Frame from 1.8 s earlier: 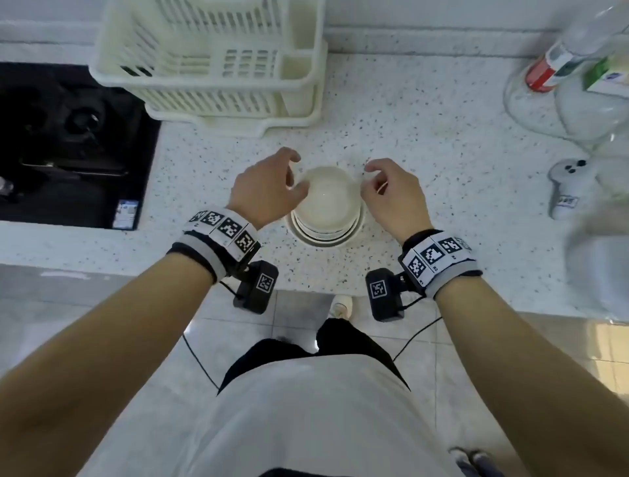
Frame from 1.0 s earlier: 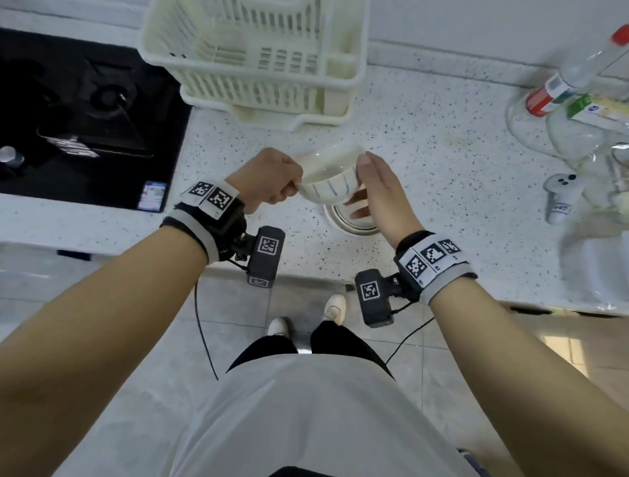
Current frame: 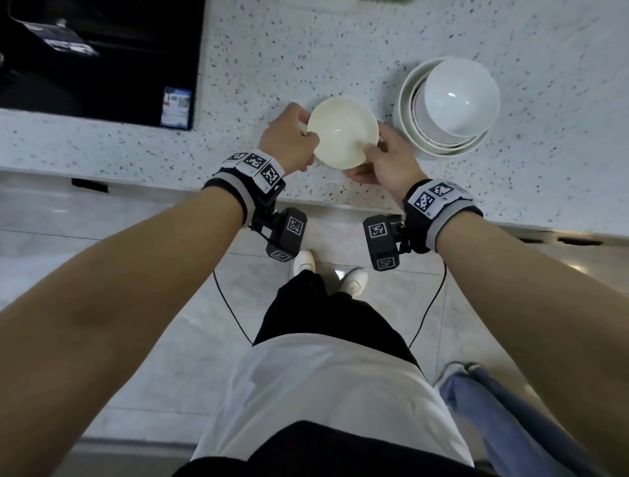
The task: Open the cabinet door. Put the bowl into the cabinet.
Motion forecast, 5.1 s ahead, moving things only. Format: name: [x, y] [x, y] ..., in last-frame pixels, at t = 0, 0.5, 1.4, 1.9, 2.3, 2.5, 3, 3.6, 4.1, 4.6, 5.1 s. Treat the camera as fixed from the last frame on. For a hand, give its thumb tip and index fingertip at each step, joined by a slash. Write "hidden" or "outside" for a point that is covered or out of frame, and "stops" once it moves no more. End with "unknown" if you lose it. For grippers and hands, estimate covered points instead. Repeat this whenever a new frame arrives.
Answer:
cream bowl with blue stripes: [342, 133] [344, 134] [344, 134] [344, 134] [344, 134] [344, 134] [344, 134] [344, 134] [344, 134] [371, 183] [530, 294]
gray cabinet door: [442, 224] [442, 224] [468, 222] [497, 241] [477, 282] [498, 293] [520, 295] [546, 283] stops
left hand: [312, 136]/[312, 122] [359, 240]/[366, 233] [391, 237]/[401, 216] [411, 292]/[423, 266] [433, 341]/[450, 331] [456, 370]/[488, 372] [481, 363]/[500, 354] [420, 292]/[434, 284] [321, 152]/[306, 138] [339, 189]/[346, 190] [515, 264]/[504, 294]
right hand: [366, 148]/[360, 128] [414, 246]/[399, 244] [396, 228]/[399, 219] [414, 285]/[407, 278] [491, 351]/[484, 345] [516, 384]/[516, 371] [564, 416]/[579, 415] [477, 291]/[475, 274] [373, 170]/[379, 145] [401, 184]/[399, 163] [561, 299]/[541, 294]

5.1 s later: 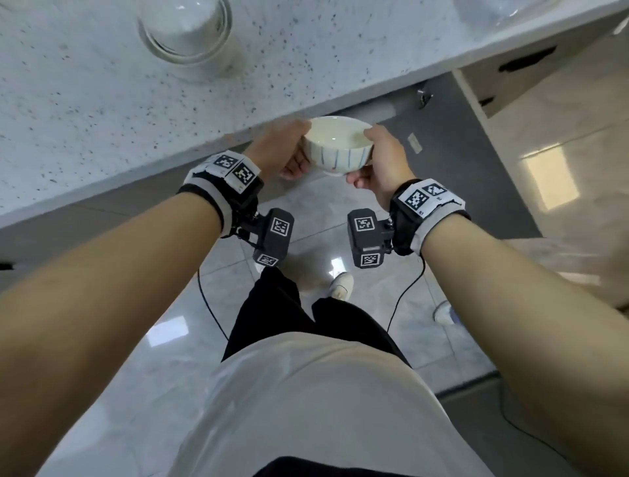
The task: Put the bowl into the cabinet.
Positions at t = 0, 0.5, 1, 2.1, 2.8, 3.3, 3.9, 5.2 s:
cream bowl with blue stripes: [337, 145] [411, 167] [374, 152] [358, 102] stops
small white bowl: [180, 22] [180, 22] [180, 22] [180, 22] [180, 22] [180, 22] outside [376, 74]
left hand: [305, 123]/[311, 155] [387, 154]/[390, 182] [356, 160]/[357, 158] [349, 125]/[339, 107] [359, 159]/[365, 145] [260, 90]/[273, 71] outside/[132, 2] [338, 60]/[345, 70]
right hand: [367, 134]/[352, 140] [441, 151]/[422, 165] [383, 156]/[391, 146] [371, 107]/[371, 106] [402, 153]/[395, 139] [349, 48]/[327, 42] outside [429, 9]/[390, 58]

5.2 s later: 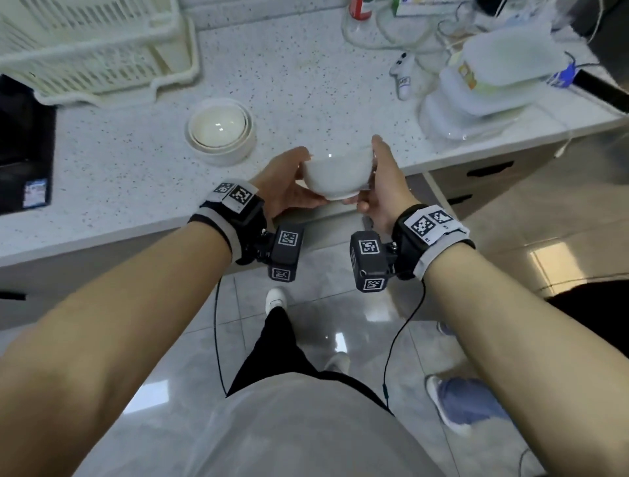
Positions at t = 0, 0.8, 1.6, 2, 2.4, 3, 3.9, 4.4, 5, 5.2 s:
small white bowl: [337, 173] [335, 237] [312, 208] [311, 198] stops
cream bowl with blue stripes: [218, 127] [218, 127] [218, 127] [218, 127] [218, 127] [218, 127] [218, 127] [221, 126] [213, 117] [197, 89]
left hand: [313, 162]/[321, 168] [316, 240]/[319, 231] [299, 218]/[303, 213] [303, 209]/[298, 205] [305, 223]/[300, 214] [322, 241]/[327, 230] [178, 125]/[181, 124] [197, 119]/[187, 109] [185, 106]/[191, 111] [171, 95]/[178, 108]
right hand: [375, 137]/[352, 163] [356, 221]/[351, 228] [323, 210]/[321, 204] [318, 201]/[321, 195] [324, 211]/[321, 209] [344, 218]/[337, 219] [243, 124]/[248, 118] [235, 118]/[244, 108] [226, 98]/[234, 95] [209, 68]/[214, 58]

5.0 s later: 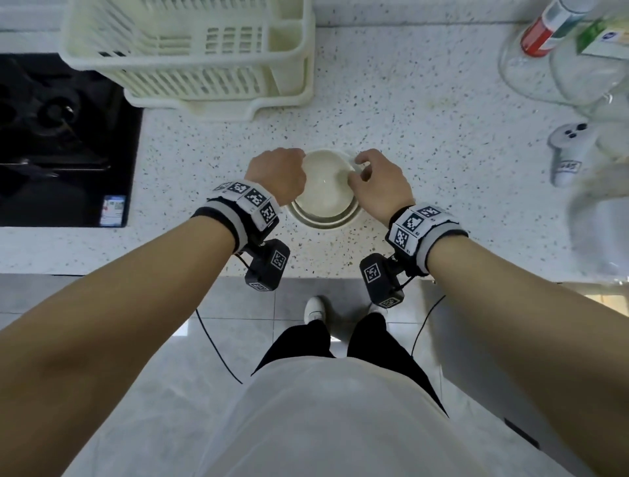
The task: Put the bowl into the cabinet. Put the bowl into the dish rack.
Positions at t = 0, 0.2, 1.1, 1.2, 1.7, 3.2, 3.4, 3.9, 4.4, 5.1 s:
cream bowl with blue stripes: [324, 184] [320, 162] [387, 235] [403, 254] [486, 416] [441, 248] [441, 248] [454, 286] [454, 286] hidden
left hand: [296, 168]/[298, 168] [287, 161]/[289, 176] [357, 214]/[377, 233] [372, 232]/[388, 247] [434, 392]/[450, 372] [421, 263]/[420, 238] [417, 265]/[421, 240] [418, 314]/[430, 302] [369, 371]/[391, 348] [286, 204]/[291, 177]
right hand: [349, 171]/[356, 161] [348, 152]/[354, 130] [428, 204]/[391, 222] [445, 224]/[411, 238] [517, 405]/[502, 386] [447, 250]/[446, 251] [450, 250]/[448, 246] [439, 309]/[434, 301] [422, 354]/[413, 332] [366, 229]/[370, 204]

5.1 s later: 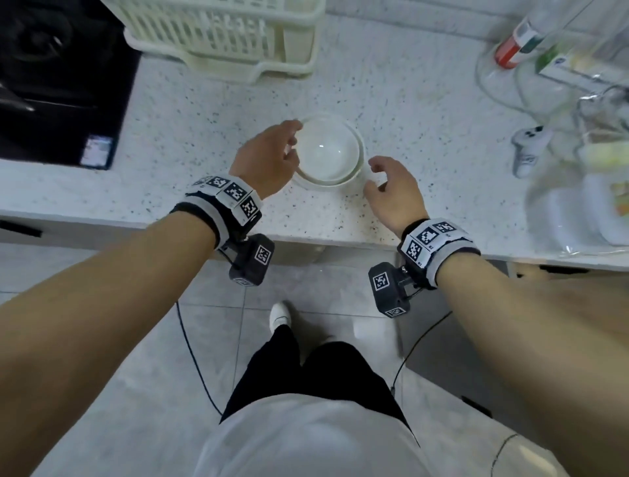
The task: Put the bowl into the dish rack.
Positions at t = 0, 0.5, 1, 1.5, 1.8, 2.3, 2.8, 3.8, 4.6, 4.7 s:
small white bowl: [326, 150] [328, 153] [325, 131] [330, 38] [310, 27] outside outside outside stops
large white bowl: [327, 185] [327, 185] [327, 185] [327, 185] [327, 185] [327, 185] [327, 185] [326, 151] [290, 43] [269, 20]
left hand: [293, 151]/[300, 127] [310, 129]/[303, 130] [298, 118]/[302, 124] [292, 19]/[293, 41] outside/[275, 21] outside outside/[221, 3] [296, 159]/[296, 153] [243, 47]/[257, 88] [221, 40]/[238, 72]
right hand: [366, 182]/[370, 162] [361, 148]/[360, 137] [376, 101]/[370, 92] outside/[348, 8] outside/[320, 20] outside [287, 6]/[292, 9] [354, 129]/[353, 111] [323, 8]/[307, 41] outside/[289, 18]

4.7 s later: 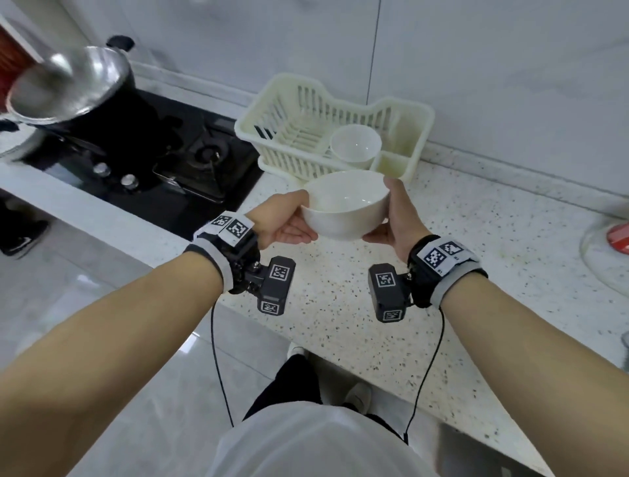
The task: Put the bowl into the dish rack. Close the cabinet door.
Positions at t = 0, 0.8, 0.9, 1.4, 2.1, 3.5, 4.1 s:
large white bowl: [345, 205] [294, 103] [294, 106] [293, 119] [311, 158] hidden hidden
gray cabinet door: [477, 460] [477, 460] [477, 460] [477, 460] [477, 460] outside outside
left hand: [308, 204]/[315, 224] [281, 119]/[282, 125] unknown
right hand: [386, 177]/[370, 190] [351, 165]/[360, 161] [351, 165]/[360, 164] [349, 160]/[357, 170] [450, 331]/[463, 306] outside [486, 468]/[487, 474]

